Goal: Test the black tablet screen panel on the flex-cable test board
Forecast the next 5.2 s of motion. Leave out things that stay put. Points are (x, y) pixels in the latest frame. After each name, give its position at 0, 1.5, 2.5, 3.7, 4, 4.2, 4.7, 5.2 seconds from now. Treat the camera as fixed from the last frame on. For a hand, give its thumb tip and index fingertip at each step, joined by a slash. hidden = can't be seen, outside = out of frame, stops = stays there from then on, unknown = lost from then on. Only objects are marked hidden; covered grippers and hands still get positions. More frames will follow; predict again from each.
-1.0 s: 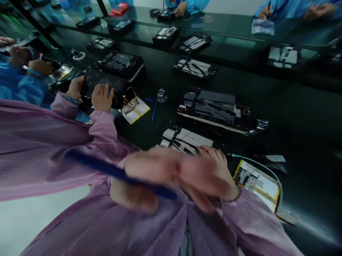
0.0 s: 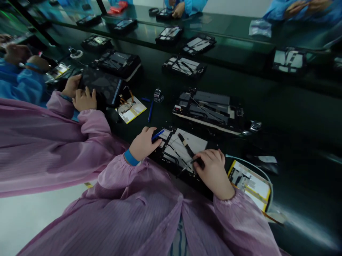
black tablet screen panel: (183, 156) (195, 171) (183, 157) (203, 174) stops
blue pen: (156, 136) hidden (150, 140) (243, 159) (241, 167) (245, 171) (244, 175) (242, 178)
clear protective film: hidden (199, 171) (185, 157) hidden hidden hidden hidden hidden
right hand: (196, 160)/(194, 159) (256, 155)/(238, 154) (236, 160)/(224, 154) (265, 188)/(261, 186) (229, 181)/(231, 172) (234, 184)/(230, 175) (236, 186)/(233, 181) (237, 187)/(234, 181)

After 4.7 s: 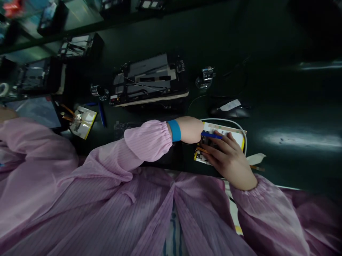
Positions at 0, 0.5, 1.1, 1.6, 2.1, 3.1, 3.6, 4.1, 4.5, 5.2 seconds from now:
blue pen: (210, 135) (210, 139) (210, 139) (210, 138) (212, 136) (203, 134) (192, 141) (199, 147) (199, 148) (204, 160)
left hand: (196, 136)/(195, 136) (196, 138)/(195, 137) (196, 138)/(197, 137) (196, 139)/(198, 137) (198, 134)/(198, 136) (206, 149)/(202, 147) (199, 160)/(198, 158) (196, 162)/(197, 160) (195, 158)/(196, 160) (191, 159)/(194, 163)

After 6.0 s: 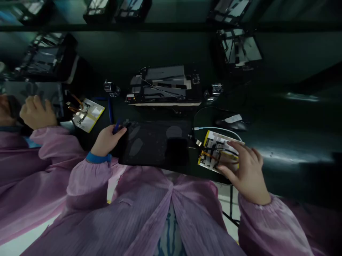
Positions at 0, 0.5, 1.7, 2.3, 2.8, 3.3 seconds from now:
black tablet screen panel: (157, 144) (156, 146) (144, 145) (141, 142) (135, 142) (131, 145)
blue pen: (116, 129) (114, 125) (108, 117) stops
clear protective film: (157, 144) (156, 145) (152, 145) (147, 141) (144, 141) (140, 144)
left hand: (125, 129)/(122, 131) (125, 128)/(123, 124) (114, 115)/(127, 115) (117, 116)/(127, 115) (116, 116)/(126, 115) (115, 116)/(121, 121)
right hand: (219, 164)/(229, 142) (215, 160)/(226, 141) (167, 144)/(189, 116) (139, 155)/(138, 134) (134, 174)/(129, 153) (120, 119)/(120, 114)

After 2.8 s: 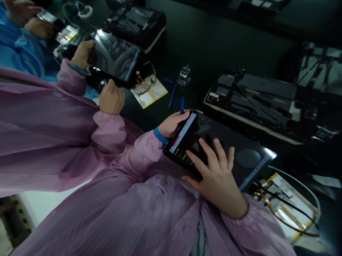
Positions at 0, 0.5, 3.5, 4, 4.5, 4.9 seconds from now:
black tablet screen panel: (216, 153) (209, 154) (222, 153) (218, 152) (217, 155) (219, 153)
clear protective film: (216, 153) (209, 154) (247, 167) (246, 166) (244, 154) (231, 151)
left hand: (195, 111)/(202, 113) (193, 110)/(194, 116) (194, 120)/(197, 109) (193, 120)/(196, 109) (193, 122)/(199, 114) (187, 107)/(196, 114)
right hand: (180, 175)/(186, 153) (207, 119)/(203, 110) unknown

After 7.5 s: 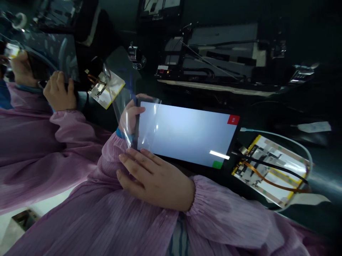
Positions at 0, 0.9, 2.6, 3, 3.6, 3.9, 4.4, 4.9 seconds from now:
black tablet screen panel: (186, 135) (187, 137) (182, 135) (180, 137) stops
clear protective film: (128, 107) (110, 125) (182, 135) (180, 137) stops

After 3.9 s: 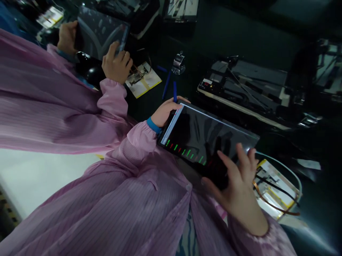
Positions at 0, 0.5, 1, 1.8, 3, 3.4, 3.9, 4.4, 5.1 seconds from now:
black tablet screen panel: (206, 142) (207, 143) (207, 142) (204, 143) (204, 139) (202, 142) (207, 144) (203, 142) (199, 140)
blue pen: (175, 93) (176, 93) (175, 93) (173, 91) (189, 89) (180, 92) (177, 90) (182, 87) (176, 88)
clear protective film: (208, 142) (209, 142) (209, 142) (204, 143) (204, 139) (202, 142) (207, 144) (203, 142) (199, 140)
white USB cable: (290, 171) (290, 171) (290, 171) (273, 162) (328, 196) (326, 193) (325, 193) (303, 170) (336, 190)
left hand: (183, 106)/(186, 104) (183, 106)/(187, 104) (183, 106)/(187, 104) (179, 94)/(186, 102) (195, 96)/(190, 102) (185, 91)/(185, 101) (180, 92)/(186, 102) (181, 90)/(184, 101) (180, 90)/(183, 100)
right hand: (206, 174)/(219, 151) (188, 172)/(192, 158) (187, 170)/(195, 159) (272, 154)/(265, 153) (276, 171)/(262, 169) (272, 170)/(265, 170) (261, 168)/(258, 164) (297, 165)/(311, 147) (275, 160)/(267, 160)

